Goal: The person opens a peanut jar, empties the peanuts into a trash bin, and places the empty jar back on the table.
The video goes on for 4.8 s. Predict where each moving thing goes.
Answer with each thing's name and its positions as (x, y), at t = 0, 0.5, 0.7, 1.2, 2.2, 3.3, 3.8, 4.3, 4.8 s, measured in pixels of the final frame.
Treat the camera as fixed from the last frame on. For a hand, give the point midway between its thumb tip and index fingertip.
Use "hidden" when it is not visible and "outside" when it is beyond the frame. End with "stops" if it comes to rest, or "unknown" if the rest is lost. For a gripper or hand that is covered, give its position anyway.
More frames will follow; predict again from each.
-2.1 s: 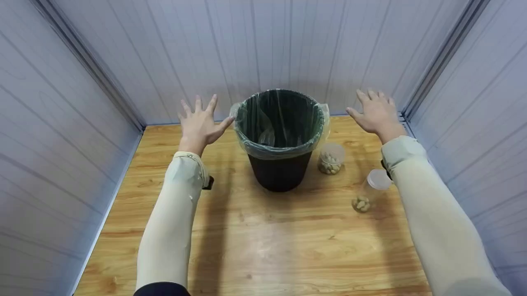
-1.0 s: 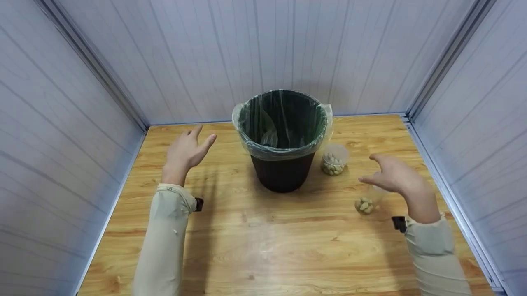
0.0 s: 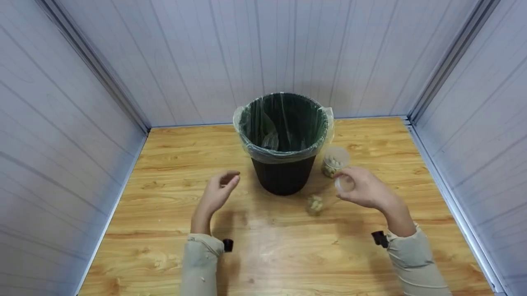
tall narrow clear jar: (328, 196) (296, 202) (293, 200) (291, 201) (292, 205) (292, 199) (293, 200) (294, 198) (286, 200)
small translucent round lid: (344, 185) (323, 192) (321, 191) (321, 191) (324, 195) (323, 191) (323, 193) (323, 190) (315, 191)
left hand: (236, 174) (263, 197) (269, 200) (271, 205) (272, 207) (270, 202) (270, 202) (270, 202) (264, 203)
right hand: (332, 185) (310, 193) (309, 192) (313, 180) (315, 190) (316, 185) (318, 184) (322, 179) (314, 187)

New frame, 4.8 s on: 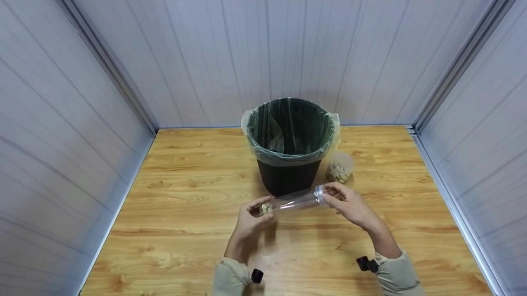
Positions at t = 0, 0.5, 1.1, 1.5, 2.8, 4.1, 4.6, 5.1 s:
tall narrow clear jar: (291, 202) (287, 205) (287, 206) (287, 206) (286, 212) (283, 215) (280, 217) (269, 209)
small translucent round lid: (320, 195) (317, 196) (318, 198) (317, 199) (340, 197) (392, 207) stops
left hand: (269, 205) (265, 208) (265, 209) (266, 210) (263, 213) (261, 218) (258, 221) (246, 214)
right hand: (319, 191) (317, 185) (316, 187) (313, 192) (337, 199) (382, 204) (383, 203) (393, 197)

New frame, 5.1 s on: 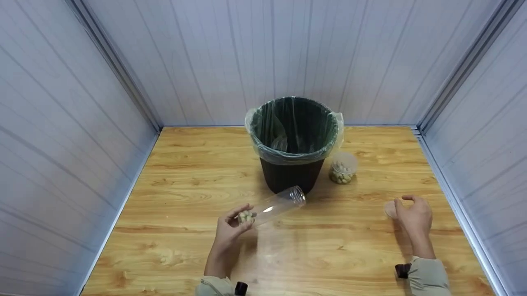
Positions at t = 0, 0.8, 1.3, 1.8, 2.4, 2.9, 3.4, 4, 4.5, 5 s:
tall narrow clear jar: (272, 207) (251, 162) (253, 143) (253, 140) (252, 135) stops
left hand: (248, 212) (224, 171) (227, 147) (230, 139) (233, 134) (236, 131) stops
right hand: (397, 198) (390, 197) (385, 202) (380, 205) (369, 207) (369, 208) stops

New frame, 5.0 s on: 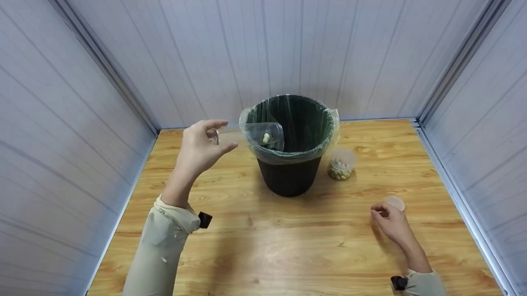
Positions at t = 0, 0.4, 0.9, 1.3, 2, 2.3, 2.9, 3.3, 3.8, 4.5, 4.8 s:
tall narrow clear jar: (247, 135) (246, 133) (248, 133) (248, 136) (248, 156) (229, 168) (223, 174) (218, 173) (215, 174) (229, 183) (235, 183)
left hand: (230, 132) (231, 130) (232, 132) (229, 136) (221, 169) (216, 186) (226, 193) (224, 190) (224, 186) (234, 189) (238, 191)
right hand: (369, 207) (370, 209) (374, 207) (388, 201) (386, 205) (385, 207) (387, 208) stops

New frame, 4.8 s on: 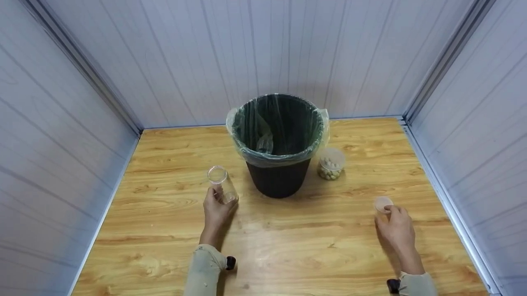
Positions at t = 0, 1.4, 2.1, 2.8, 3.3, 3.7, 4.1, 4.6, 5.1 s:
short wide clear jar: (331, 165) (331, 165) (330, 167) (329, 189) (301, 214) (290, 218) (286, 221) (285, 223) (281, 223)
wide translucent round lid: (333, 158) (333, 158) (332, 158) (333, 179) (311, 207) (303, 213) (298, 215) (297, 216) (295, 219)
left hand: (226, 193) (221, 214) (241, 229) (263, 225) (282, 213) (277, 214) (273, 216) stops
right hand: (378, 211) (337, 157) (326, 156) (327, 176) (302, 204) (293, 210) (289, 211) (290, 208) (289, 205)

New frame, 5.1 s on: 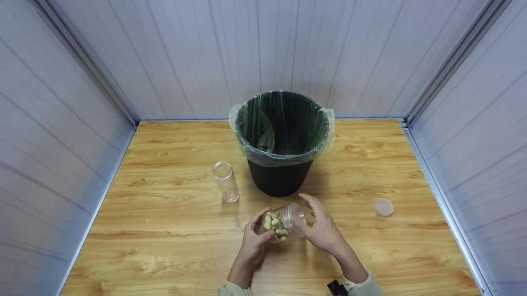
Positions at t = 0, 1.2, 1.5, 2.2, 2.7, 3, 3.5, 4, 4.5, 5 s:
short wide clear jar: (282, 223) (280, 225) (281, 226) (281, 231) (283, 232) (284, 234) (282, 234) (280, 234) stops
wide translucent round lid: (296, 220) (294, 222) (296, 223) (296, 229) (297, 230) (300, 234) (330, 214) (361, 175) (368, 176) (367, 179)
left hand: (271, 217) (270, 220) (271, 221) (271, 225) (272, 226) (273, 227) (270, 227) stops
right hand: (291, 206) (293, 217) (294, 216) (293, 217) (292, 223) (295, 232) (322, 212) (356, 173) (363, 175) (362, 178)

